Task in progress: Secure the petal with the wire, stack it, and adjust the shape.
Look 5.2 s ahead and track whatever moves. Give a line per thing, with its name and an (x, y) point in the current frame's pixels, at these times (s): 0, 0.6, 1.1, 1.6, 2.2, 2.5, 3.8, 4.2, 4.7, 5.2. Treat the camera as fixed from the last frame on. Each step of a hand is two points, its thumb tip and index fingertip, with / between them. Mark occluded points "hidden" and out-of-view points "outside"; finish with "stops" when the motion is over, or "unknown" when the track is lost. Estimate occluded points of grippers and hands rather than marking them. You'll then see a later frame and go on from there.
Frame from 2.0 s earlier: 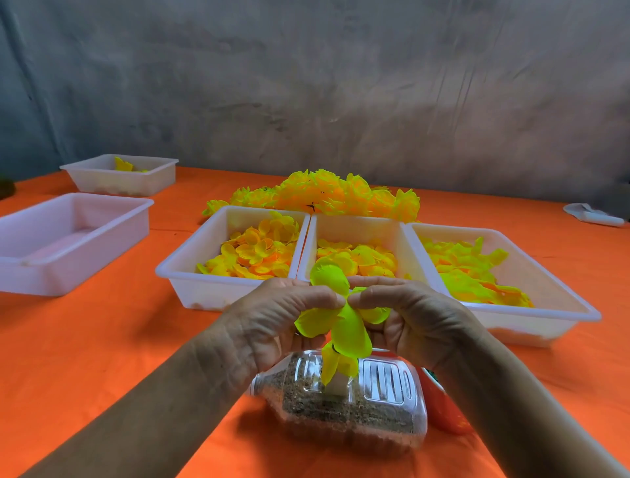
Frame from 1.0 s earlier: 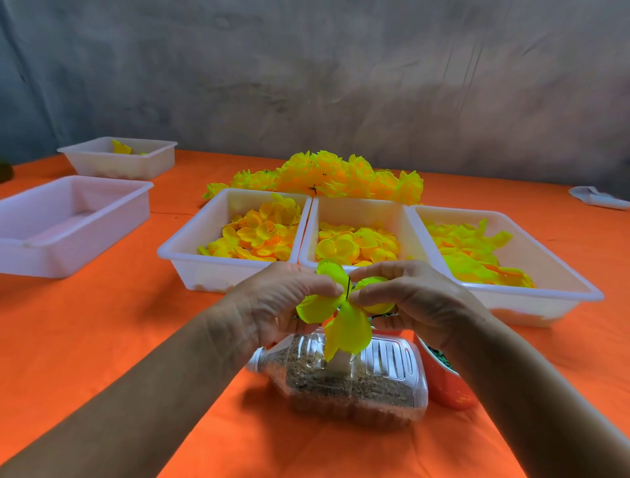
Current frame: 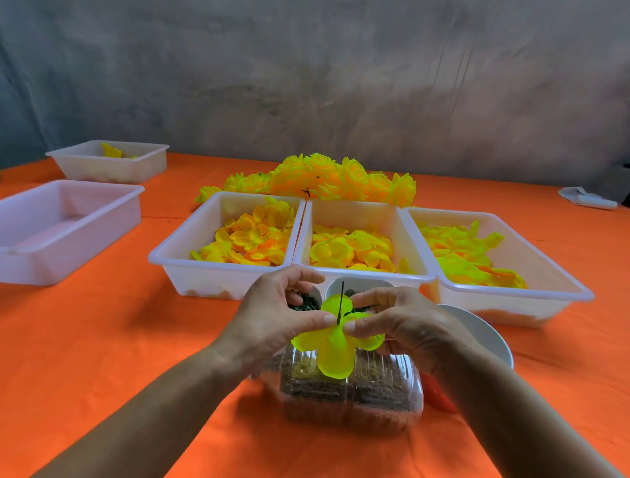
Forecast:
rounded yellow petal layer: (337, 335) (337, 335) (335, 334) (337, 336) (338, 339) (338, 338) (336, 345) (329, 348) stops
rounded yellow petal layer: hidden hidden hidden (351, 237) (347, 272) (350, 268) (336, 298) (335, 300) (336, 315) (353, 314)
left hand: (335, 320)/(328, 284) (349, 327)/(342, 319) (350, 323)/(341, 319) (350, 325)/(340, 321) (350, 324)/(343, 320) (352, 325)/(345, 320) (352, 325)/(356, 302) (330, 318)/(338, 300) (333, 280)/(335, 290) (327, 295)/(323, 297)
right hand: (340, 333)/(339, 309) (348, 259)/(349, 249) (344, 256)/(348, 253) (362, 238)/(367, 234) (345, 268)/(353, 261) (351, 278)/(355, 266) (353, 280)/(342, 281) (354, 286)/(335, 266) (352, 303)/(333, 266) (369, 329)/(361, 281)

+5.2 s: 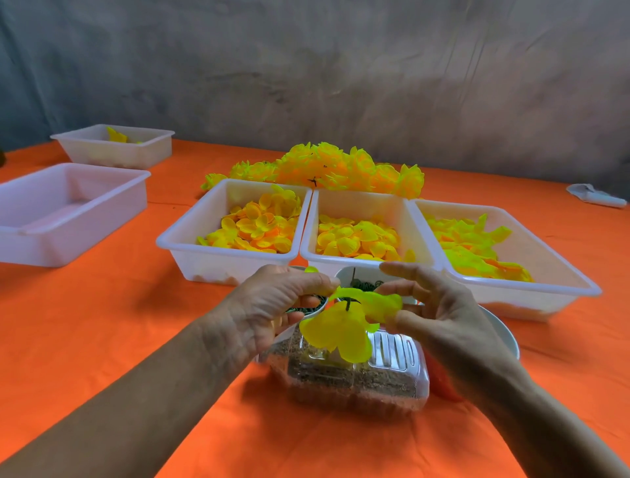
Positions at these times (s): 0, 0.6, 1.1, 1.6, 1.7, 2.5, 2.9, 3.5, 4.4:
yellow fabric flower on wire stem: (340, 333) (340, 333) (341, 334) (344, 330) (346, 330) (351, 329) (354, 328) (354, 327) (351, 331)
rounded yellow petal layer: (362, 301) (345, 312) (344, 325) (345, 323) (346, 326) (350, 325) stops
pointed yellow-green petal layer: hidden hidden hidden hidden hidden hidden (457, 255) (491, 228) (391, 238)
left hand: (336, 281)/(331, 284) (345, 296)/(339, 296) (341, 312)/(329, 301) (353, 307)/(354, 283) (361, 313)/(355, 299) (360, 311)/(349, 305) (364, 310)/(351, 305) (358, 308)/(354, 301) (359, 307)/(353, 309)
right hand: (378, 315)/(372, 268) (353, 303)/(358, 278) (348, 317)/(350, 294) (345, 315)/(349, 300) (342, 315)/(349, 301) (456, 255)/(450, 253) (477, 265)/(468, 271) (490, 233)/(493, 227) (391, 246)/(382, 218)

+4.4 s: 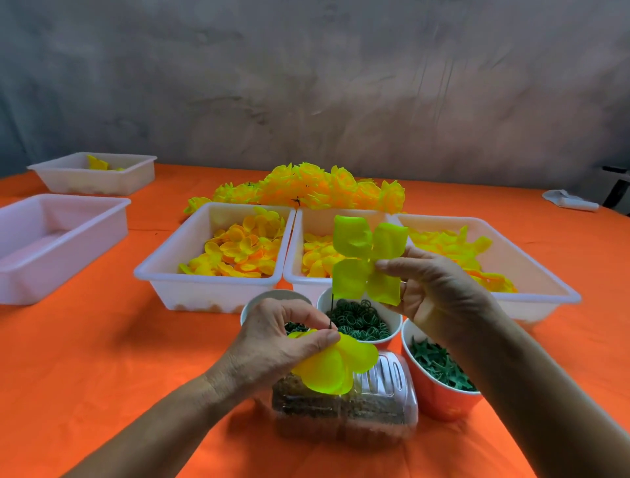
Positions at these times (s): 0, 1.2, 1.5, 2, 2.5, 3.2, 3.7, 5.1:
yellow fabric flower on wire stem: (332, 361) (322, 369) stops
rounded yellow petal layer: (332, 357) (319, 369) stops
pointed yellow-green petal layer: (369, 260) (333, 289) (333, 291) (333, 297) (334, 298) (331, 303) stops
left hand: (341, 333)/(335, 335) (325, 281)/(318, 287) (340, 296)/(320, 289) (328, 293)/(328, 293) (329, 294)/(332, 290) (330, 304)/(332, 289) (328, 295)/(328, 287) (328, 304)/(330, 298)
right hand: (369, 269)/(360, 241) (329, 299)/(322, 284) (331, 297)/(327, 284) (334, 309)/(322, 294) (332, 298)/(328, 290) (327, 299)/(317, 284) (328, 301)/(324, 289) (334, 303)/(328, 291)

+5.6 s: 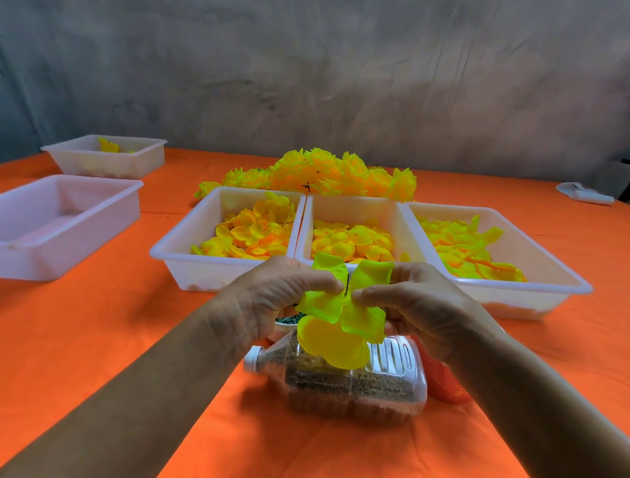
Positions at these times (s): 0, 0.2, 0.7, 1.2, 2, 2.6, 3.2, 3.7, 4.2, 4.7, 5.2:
yellow fabric flower on wire stem: (336, 345) (336, 345) (336, 345) (336, 345) (341, 344) (354, 333) (352, 326) (352, 329) (351, 332) (350, 333) (348, 339)
pointed yellow-green petal layer: (346, 297) (345, 302) (343, 309) (342, 317) (345, 321) (358, 329) (357, 325) (359, 327) (359, 327) stops
pointed yellow-green petal layer: hidden hidden hidden hidden hidden hidden hidden (482, 242) (477, 240) (479, 239) (425, 234)
left hand: (343, 293)/(339, 293) (345, 301)/(329, 298) (346, 308)/(331, 305) (334, 316)/(332, 313) (353, 316)/(350, 291) (356, 319)/(347, 312) (359, 315)/(348, 308) (360, 315)/(349, 308) (360, 315)/(348, 309) stops
right hand: (348, 298)/(347, 285) (346, 303)/(343, 290) (343, 312)/(343, 296) (346, 318)/(348, 312) (344, 321)/(355, 304) (455, 258)/(450, 252) (459, 268)/(453, 269) (492, 235)/(491, 237) (486, 237)/(491, 227) (471, 232)/(482, 223) (420, 234)/(406, 214)

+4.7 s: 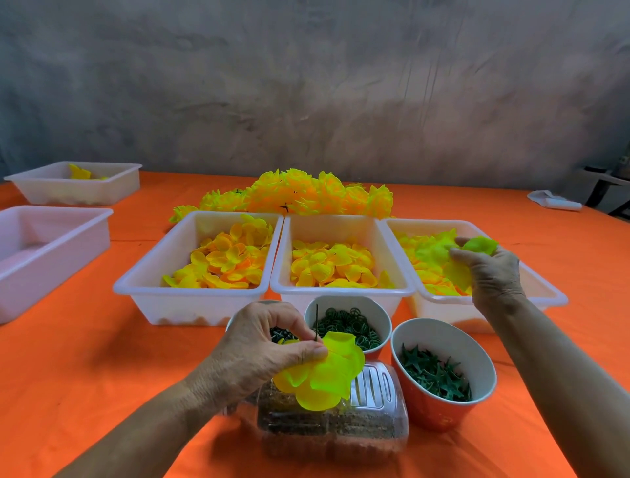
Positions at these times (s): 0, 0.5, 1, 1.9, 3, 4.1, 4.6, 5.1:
pointed yellow-green petal layer: (330, 365) (329, 369) (317, 370) (317, 370) hidden hidden hidden hidden
pointed yellow-green petal layer: (454, 256) (394, 260) (334, 303) (315, 307) (316, 327) (316, 350) (315, 360) (316, 367)
left hand: (332, 351)/(320, 344) (330, 354)/(319, 348) (312, 337)/(317, 318) (326, 311)/(316, 303) (317, 321)/(310, 320) (305, 340)/(301, 342) (306, 355)/(292, 339) (332, 352)/(321, 348)
right hand: (446, 250)/(455, 240) (389, 260)/(375, 238) (331, 310)/(319, 293) (322, 311)/(312, 297) (317, 327)/(312, 315) (318, 344)/(313, 329) (314, 352)/(320, 336) (323, 354)/(324, 328)

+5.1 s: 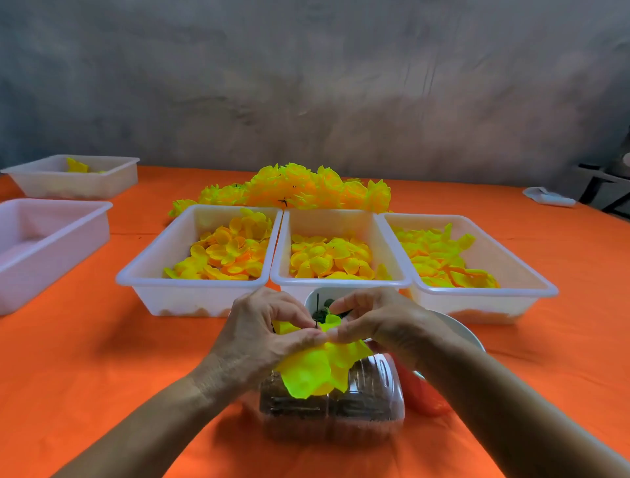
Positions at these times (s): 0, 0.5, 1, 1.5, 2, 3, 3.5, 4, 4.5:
pointed yellow-green petal layer: hidden hidden hidden (446, 244) (425, 232) (325, 271) (319, 282) (318, 294) (318, 298)
left hand: (333, 338)/(321, 334) (337, 342)/(320, 333) (331, 340)/(320, 332) (333, 340)/(319, 332) (330, 337)/(315, 335) (309, 256)/(313, 255) (330, 290)/(312, 275) (324, 288)/(314, 287) (326, 313)/(314, 292)
right hand: (323, 340)/(324, 316) (449, 276)/(448, 266) (438, 276)/(438, 274) (451, 256)/(457, 243) (423, 238)/(428, 232) (328, 278)/(324, 273) (318, 288)/(318, 286) (314, 297)/(323, 294) (315, 300)/(316, 305)

